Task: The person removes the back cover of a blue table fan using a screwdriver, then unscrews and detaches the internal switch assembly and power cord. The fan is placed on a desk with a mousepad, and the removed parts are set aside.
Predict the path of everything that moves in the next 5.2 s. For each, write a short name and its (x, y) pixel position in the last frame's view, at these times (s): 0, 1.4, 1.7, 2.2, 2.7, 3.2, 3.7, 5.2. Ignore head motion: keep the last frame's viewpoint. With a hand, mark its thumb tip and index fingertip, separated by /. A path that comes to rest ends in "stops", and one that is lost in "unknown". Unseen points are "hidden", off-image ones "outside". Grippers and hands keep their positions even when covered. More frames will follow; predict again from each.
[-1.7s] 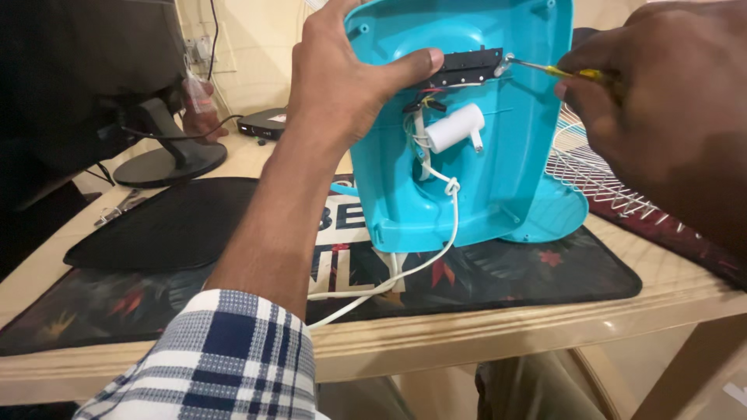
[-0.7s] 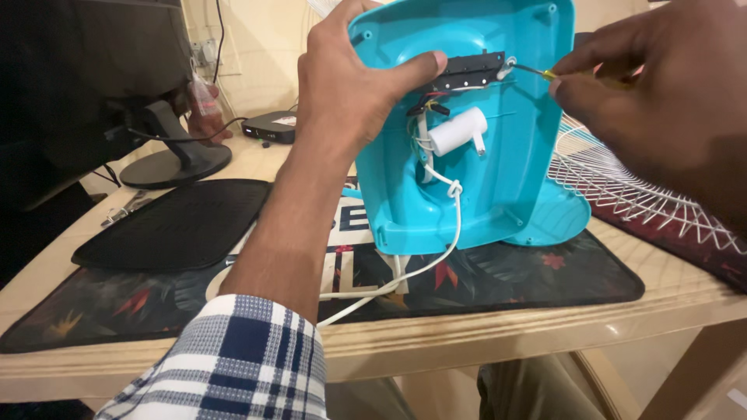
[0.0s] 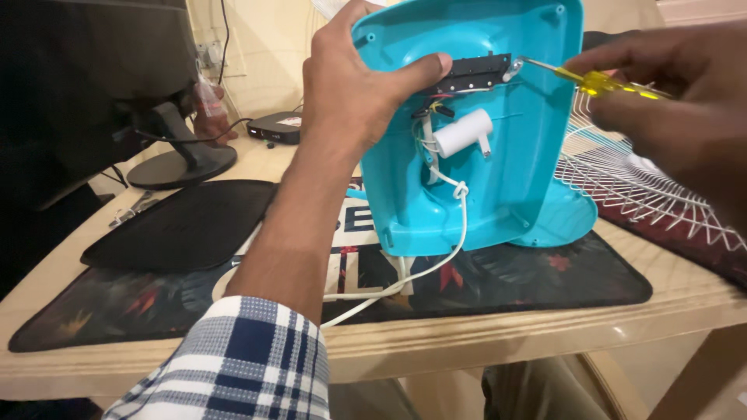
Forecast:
yellow-handled screwdriver: (595, 83) (586, 85) (583, 73) (602, 61) (564, 68) (587, 86) (561, 80) (580, 110)
right hand: (584, 107)/(570, 75) (587, 104)/(582, 73) (601, 69)/(592, 56) (600, 71)/(597, 46) (584, 65)/(586, 76) (566, 99)/(573, 78) (580, 79)/(584, 101) (609, 115)/(574, 110)

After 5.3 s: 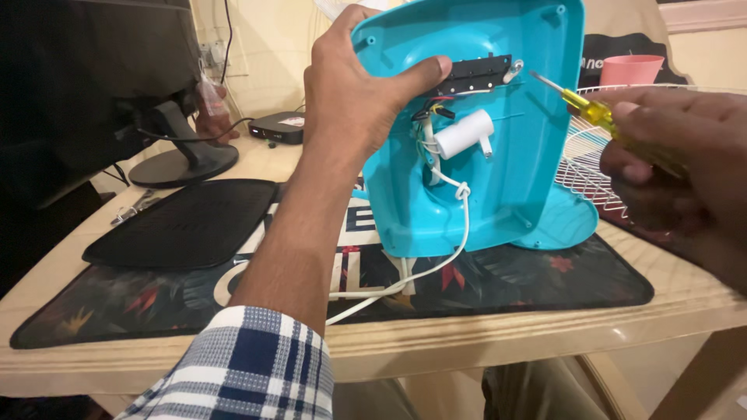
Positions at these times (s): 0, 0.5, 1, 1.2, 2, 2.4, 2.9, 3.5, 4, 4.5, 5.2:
yellow-handled screwdriver: (595, 113) (580, 108) (577, 107) (582, 102) (581, 97) (585, 71) (568, 74) (594, 83) (576, 77) (606, 73) (614, 111)
right hand: (626, 110)/(581, 124) (604, 119)/(564, 120) (601, 112)/(556, 123) (608, 113)/(569, 116) (606, 97)/(607, 138) (584, 83)/(578, 61) (585, 79)/(580, 78) (584, 99)/(579, 78) (595, 71)/(593, 72) (587, 80)/(578, 75) (604, 130)/(615, 83)

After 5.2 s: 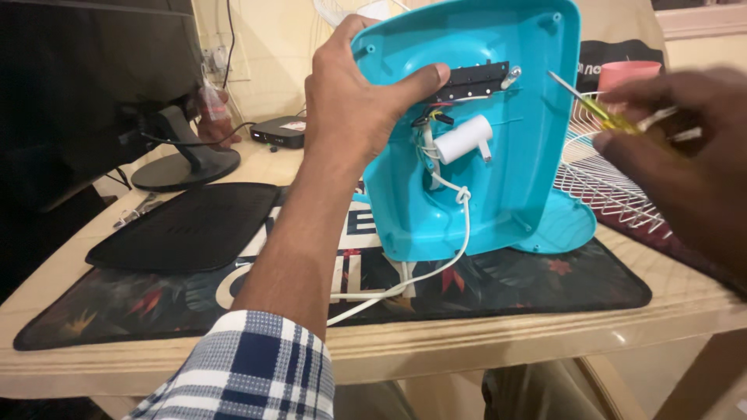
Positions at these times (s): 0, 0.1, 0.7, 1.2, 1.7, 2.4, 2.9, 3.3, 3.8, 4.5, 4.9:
yellow-handled screwdriver: (613, 120) (599, 151) (532, 259) stops
small silver screw: (516, 71) (516, 71) (516, 71) (516, 71) (508, 78) hidden hidden (358, 220) hidden hidden hidden
left hand: (442, 77)/(392, 37) (442, 77)/(394, 37) (443, 79)/(395, 41) (443, 80)/(393, 37) (443, 81)/(391, 35) (439, 75)/(360, 23) (343, 137)/(288, 115) (348, 220)/(359, 238) (317, 233)/(316, 235) (299, 241)/(307, 240) (348, 181)/(322, 164)
right hand: (604, 138)/(614, 92) (593, 167)/(593, 136) (532, 271)/(518, 244) (530, 42)/(535, 97) (515, 75)/(530, 93) (508, 157)/(507, 164) (425, 188)/(424, 193) (361, 232)/(357, 231) (413, 235)/(412, 227) (451, 230)/(447, 233) (544, 219)/(540, 214)

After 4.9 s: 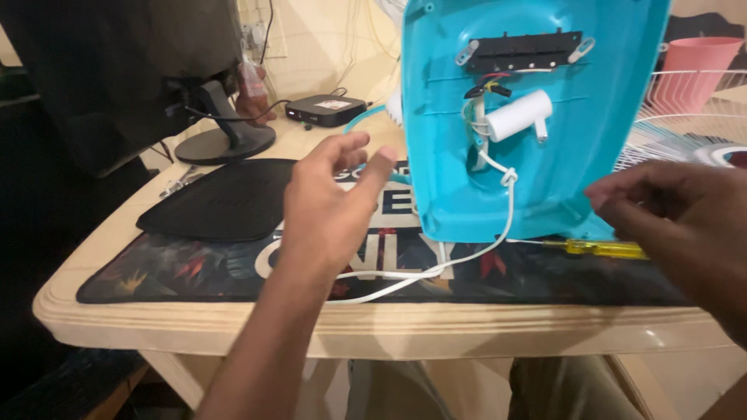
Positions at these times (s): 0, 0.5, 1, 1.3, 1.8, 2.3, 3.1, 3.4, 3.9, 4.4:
yellow-handled screwdriver: (584, 247) (592, 247) (607, 230) (627, 190) (618, 178) (622, 175) (604, 174) (595, 171) (597, 157) (611, 163)
left hand: (394, 150)/(366, 133) (468, 161)/(384, 111) (487, 124)/(368, 65) (497, 120)/(374, 60) (490, 126)/(465, 113) (491, 126)/(464, 111) (493, 113)/(465, 97) (493, 112)/(462, 97) (502, 114)/(461, 95) (497, 111)/(463, 88)
right hand: (601, 201)/(595, 196) (625, 260)/(623, 243) (643, 248)/(648, 241) (657, 210)/(646, 213) (655, 188)/(618, 194) (657, 187)/(624, 200) (631, 176)/(600, 193) (611, 181)/(585, 181) (600, 179)/(603, 150) (600, 172)/(598, 155)

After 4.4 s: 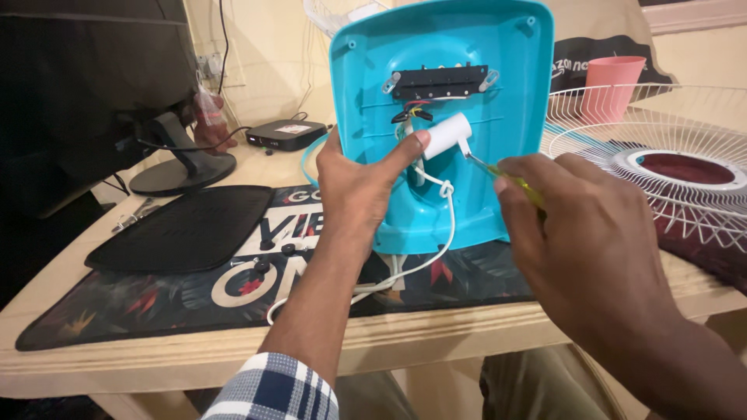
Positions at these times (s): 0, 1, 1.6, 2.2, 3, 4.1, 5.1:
yellow-handled screwdriver: (514, 180) (490, 165) (504, 171) (504, 177) (527, 203) (510, 192) (505, 174)
right hand: (507, 188)/(507, 173) (517, 197)/(502, 174) (521, 180)/(531, 197) (503, 192)/(510, 186) (546, 205)/(520, 217) (500, 200)/(494, 167) (519, 191)/(517, 188)

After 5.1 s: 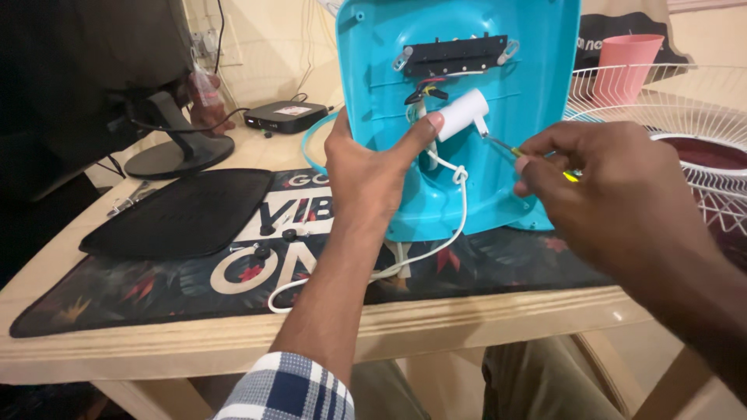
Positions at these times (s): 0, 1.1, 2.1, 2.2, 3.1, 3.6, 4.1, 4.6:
yellow-handled screwdriver: (518, 154) (531, 179) (516, 165) (532, 180) (533, 182) (533, 171) (516, 159) (520, 165)
right hand: (533, 172)/(530, 169) (537, 165)/(517, 169) (529, 180)/(512, 183) (530, 163)/(518, 174) (538, 159)/(514, 165) (517, 182)/(523, 147) (527, 168)/(518, 188) (528, 173)/(519, 175)

